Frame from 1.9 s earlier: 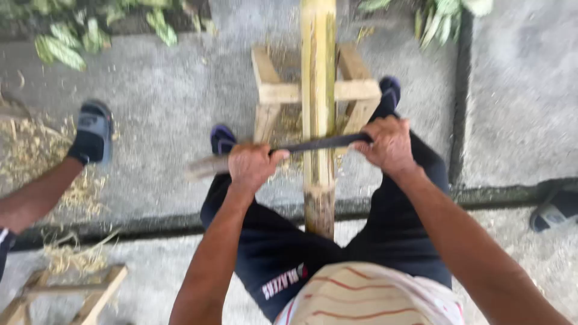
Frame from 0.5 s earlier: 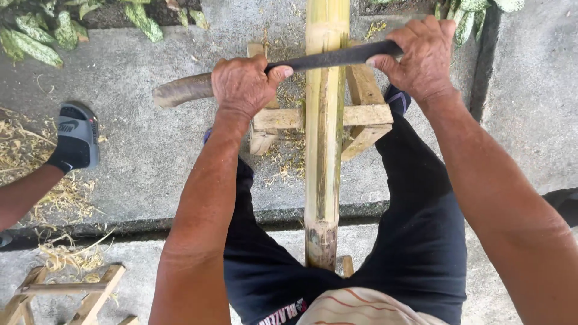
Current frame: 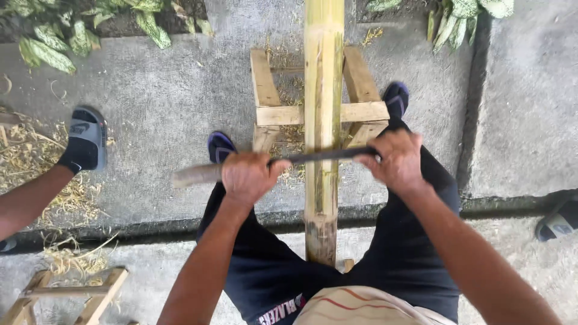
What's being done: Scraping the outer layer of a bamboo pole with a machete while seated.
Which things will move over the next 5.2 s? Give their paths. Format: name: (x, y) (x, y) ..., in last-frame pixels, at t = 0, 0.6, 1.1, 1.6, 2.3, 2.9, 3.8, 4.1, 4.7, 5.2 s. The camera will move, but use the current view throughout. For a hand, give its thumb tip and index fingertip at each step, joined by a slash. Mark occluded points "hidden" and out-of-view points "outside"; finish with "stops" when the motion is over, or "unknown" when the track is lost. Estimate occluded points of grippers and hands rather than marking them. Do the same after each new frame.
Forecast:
machete with wooden handle: (298, 159) (301, 76) (295, 136) (291, 148) (287, 190) (295, 180) (295, 147) (292, 184) (292, 179) (282, 212)
left hand: (287, 164)/(272, 148) (286, 83)/(260, 98) (281, 144)/(256, 150) (280, 162)/(256, 168) (280, 204)/(256, 209) (288, 186)/(263, 192) (288, 154)/(261, 167) (286, 187)/(259, 195) (281, 193)/(257, 199) (279, 216)/(254, 217)
right hand: (354, 163)/(371, 144) (359, 80)/(377, 63) (347, 136)/(363, 120) (346, 149)/(363, 139) (342, 192)/(358, 179) (350, 180)/(367, 167) (352, 146)/(371, 136) (351, 182)/(366, 169) (343, 184)/(360, 171) (340, 213)/(351, 199)

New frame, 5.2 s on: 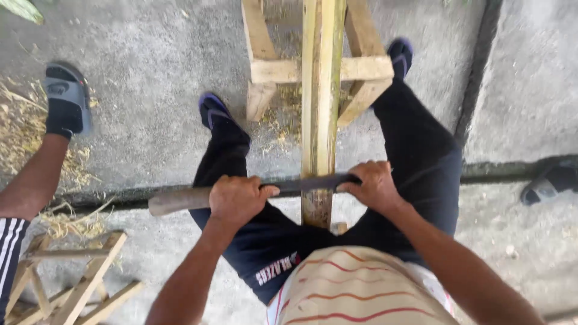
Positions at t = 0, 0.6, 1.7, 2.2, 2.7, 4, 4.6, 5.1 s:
machete with wooden handle: (282, 189) (276, 181) (236, 165) (290, 165) (314, 115) (312, 64) (308, 63) (315, 55)
left hand: (279, 192)/(254, 194) (254, 216)/(243, 208) (254, 208)/(246, 210) (273, 201)/(258, 195) (274, 124)/(255, 125) (267, 53)/(255, 53) (273, 51)/(258, 45) (278, 51)/(252, 61)
right hand: (339, 191)/(350, 177) (342, 176)/(355, 150) (325, 53)/(348, 21) (363, 127)/(353, 88) (393, 97)/(390, 84) (393, 56)/(388, 51) (393, 59)/(384, 42) (402, 31)/(394, 23)

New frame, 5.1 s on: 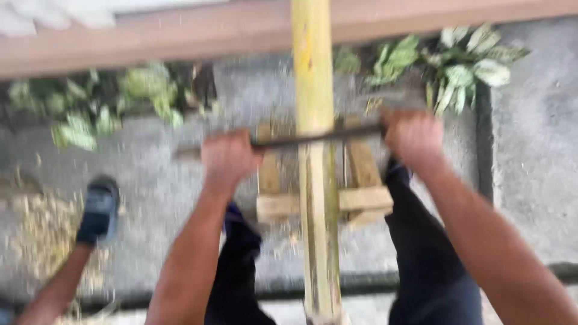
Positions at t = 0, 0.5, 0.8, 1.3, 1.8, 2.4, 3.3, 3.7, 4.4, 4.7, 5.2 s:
machete with wooden handle: (305, 139) (309, 136) (307, 119) (300, 144) (299, 150) (307, 148) (227, 139) (208, 204) (206, 196) (210, 186) (227, 183)
yellow-green bamboo pole: (317, 176) (317, 176) (317, 176) (317, 176) (317, 176) (317, 176) (317, 176) (317, 176) (317, 176) (337, 151) (324, 162)
left hand: (269, 136)/(245, 145) (261, 134)/(246, 138) (258, 120)/(244, 126) (262, 143)/(240, 152) (258, 153)/(239, 150) (265, 148)/(242, 150) (231, 192)/(230, 188) (243, 246)/(248, 248) (240, 222)/(248, 224) (243, 219)/(253, 221) (246, 216)/(254, 219)
right hand: (392, 118)/(384, 108) (394, 112)/(395, 118) (402, 98)/(396, 100) (384, 125)/(378, 124) (377, 138)/(372, 128) (381, 127)/(381, 125) (304, 132)/(309, 97) (310, 228)/(318, 195) (329, 266)/(357, 234) (309, 259)/(352, 226) (312, 270)/(344, 233)

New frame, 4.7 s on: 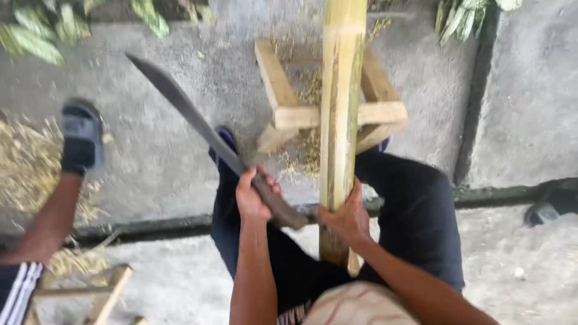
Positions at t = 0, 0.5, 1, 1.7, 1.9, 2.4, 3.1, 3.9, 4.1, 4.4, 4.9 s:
machete with wooden handle: (217, 144) (230, 145) (271, 140) (284, 201) (281, 205) (283, 210) (309, 103) (310, 69) (314, 75) (314, 79) (319, 116)
yellow-green bamboo pole: (341, 97) (323, 121) (325, 123) (320, 131) (324, 125) stops
left hand: (251, 176)/(261, 178) (252, 176)/(259, 180) (279, 178)/(285, 188) (298, 218)/(298, 212) (291, 216)/(294, 217) (290, 219)/(294, 221) (292, 124)/(274, 140) (305, 74)/(284, 84) (309, 84)/(284, 101) (308, 87)/(287, 99) (311, 124)/(289, 129)
right hand: (318, 208)/(354, 176) (318, 224)/(345, 189) (323, 233)/(350, 195) (335, 253)/(352, 214) (362, 247)/(370, 228) (438, 247)/(424, 236) (371, 87)/(384, 42) (373, 65)/(392, 42) (375, 69)/(389, 57) (370, 77)/(388, 61) (369, 113)/(391, 96)

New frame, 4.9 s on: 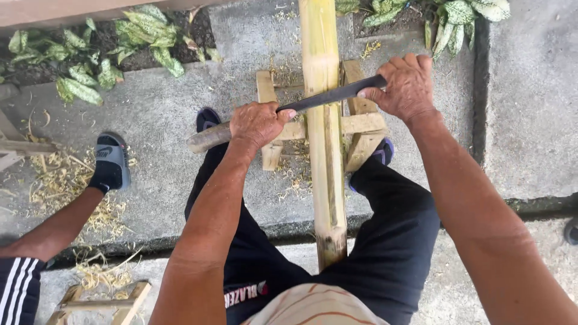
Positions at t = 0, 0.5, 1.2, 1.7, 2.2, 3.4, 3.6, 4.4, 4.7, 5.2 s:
machete with wooden handle: (305, 104) (313, 188) (309, 198) (310, 200) (306, 96) (307, 164) (304, 163) (299, 131) (296, 78) (297, 87)
left hand: (294, 111)/(277, 118) (308, 196)/(287, 198) (306, 209)/(291, 209) (304, 210)/(293, 213) (291, 103)/(276, 117) (297, 168)/(280, 174) (295, 167)/(277, 172) (284, 142)/(270, 147) (283, 88)/(265, 95) (284, 97)/(266, 106)
right hand: (358, 99)/(381, 81) (366, 184)/(388, 175) (365, 196)/(382, 179) (365, 197)/(379, 168) (357, 87)/(384, 75) (356, 156)/(380, 141) (358, 158)/(375, 141) (347, 128)/(371, 113) (353, 76)/(375, 52) (356, 85)/(373, 60)

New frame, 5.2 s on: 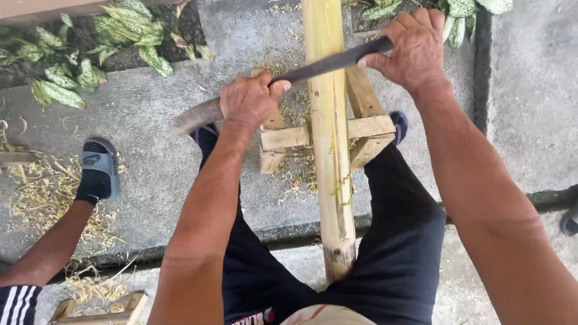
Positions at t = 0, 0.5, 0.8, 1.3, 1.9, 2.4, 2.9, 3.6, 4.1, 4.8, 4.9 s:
machete with wooden handle: (303, 73) (310, 151) (309, 96) (307, 103) (311, 182) (312, 198) (311, 190) (307, 176) (314, 213) (313, 187) (311, 224)
left hand: (289, 85)/(268, 95) (302, 156)/(279, 162) (296, 106)/(276, 114) (294, 113)/(274, 118) (301, 187)/(280, 194) (303, 213)/(282, 216) (300, 199)/(279, 205) (294, 184)/(272, 189) (307, 217)/(285, 220) (301, 193)/(279, 199) (304, 231)/(283, 236)
right hand: (369, 71)/(387, 42) (366, 149)/(392, 134) (363, 92)/(389, 72) (365, 98)/(386, 77) (364, 179)/(385, 160) (362, 188)/(386, 173) (364, 192)/(385, 174) (361, 174)/(380, 158) (368, 212)/(388, 196) (365, 180)/(385, 165) (364, 223)/(383, 206)

